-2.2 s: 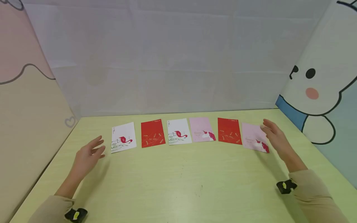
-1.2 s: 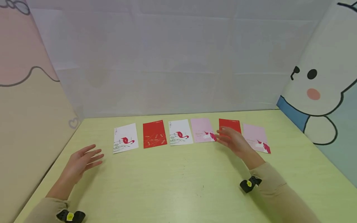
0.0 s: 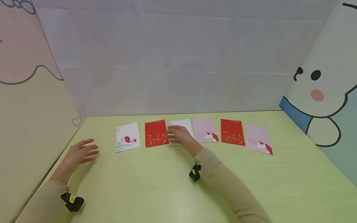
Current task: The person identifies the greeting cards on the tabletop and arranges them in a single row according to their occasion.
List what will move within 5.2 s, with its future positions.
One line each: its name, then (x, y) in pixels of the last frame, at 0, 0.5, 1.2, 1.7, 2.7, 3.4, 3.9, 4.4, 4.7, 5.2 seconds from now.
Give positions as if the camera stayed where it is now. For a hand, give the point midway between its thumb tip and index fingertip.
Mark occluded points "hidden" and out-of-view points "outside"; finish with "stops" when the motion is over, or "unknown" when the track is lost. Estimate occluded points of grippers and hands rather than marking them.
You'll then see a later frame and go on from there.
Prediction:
white flamingo greeting card: (128, 137) (128, 137) (128, 137) (126, 138) (128, 139) (125, 149) (119, 159) (112, 167) (109, 171) (107, 173)
left hand: (94, 143) (106, 140) (109, 142) (111, 144) (115, 144) (111, 154) (104, 163) (97, 171) (94, 175) (92, 177)
right hand: (166, 129) (149, 132) (138, 137) (138, 139) (140, 142) (138, 152) (133, 162) (126, 170) (122, 175) (119, 177)

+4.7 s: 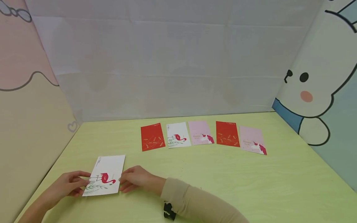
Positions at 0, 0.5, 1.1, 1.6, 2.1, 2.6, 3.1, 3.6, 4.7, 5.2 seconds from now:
left hand: (90, 179) (88, 182) (88, 183) (89, 181) (97, 161) (118, 157) (133, 155) (144, 152) (164, 141) (169, 137)
right hand: (118, 179) (115, 181) (114, 182) (116, 178) (125, 164) (139, 156) (150, 149) (160, 145) (182, 135) (188, 132)

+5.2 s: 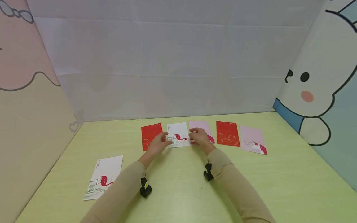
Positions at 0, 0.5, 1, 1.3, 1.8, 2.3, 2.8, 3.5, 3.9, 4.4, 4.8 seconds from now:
white flamingo greeting card: (178, 134) (178, 135) (177, 135) (178, 134) (176, 131) (174, 132) (169, 137) (160, 146) (154, 152) (147, 159) (141, 165)
left hand: (169, 137) (169, 135) (167, 133) (169, 133) (165, 132) (161, 134) (156, 138) (146, 147) (141, 151) (133, 158) (128, 163)
right hand: (188, 132) (188, 132) (188, 133) (187, 133) (186, 130) (184, 130) (179, 134) (172, 142) (167, 146) (159, 153) (153, 158)

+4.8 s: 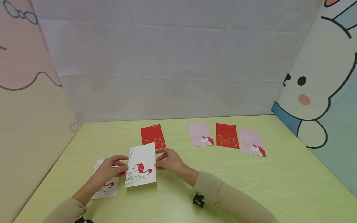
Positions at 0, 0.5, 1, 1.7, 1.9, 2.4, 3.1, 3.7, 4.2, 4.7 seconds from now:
white flamingo greeting card: (141, 165) (134, 169) (133, 171) (132, 174) stops
left hand: (128, 164) (122, 168) (122, 170) (121, 170) (120, 170) (122, 168) (141, 152) (138, 137) (137, 136) (140, 135)
right hand: (153, 158) (146, 161) (145, 163) (145, 166) (145, 167) (146, 161) (171, 135) (180, 133) (178, 134) (168, 136)

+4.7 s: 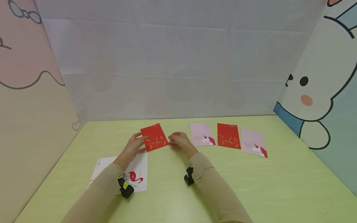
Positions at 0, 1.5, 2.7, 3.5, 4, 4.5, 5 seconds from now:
red greeting card with gold pattern: (154, 138) (163, 138) (171, 147) (173, 155) (172, 161) (171, 165) (169, 167)
left hand: (142, 135) (151, 137) (157, 145) (159, 153) (159, 159) (159, 164) (158, 165)
right hand: (170, 135) (174, 139) (182, 148) (184, 154) (184, 160) (183, 164) (181, 165)

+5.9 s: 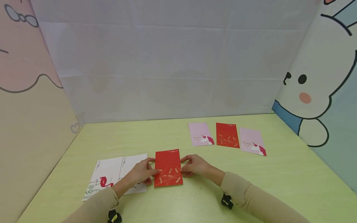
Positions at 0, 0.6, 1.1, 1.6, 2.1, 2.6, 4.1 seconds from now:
left hand: (158, 167) (157, 160) (170, 149) (181, 146) (193, 141) (201, 140) (218, 139)
right hand: (179, 166) (183, 160) (195, 140) (209, 139) (219, 138) (233, 138) (239, 136)

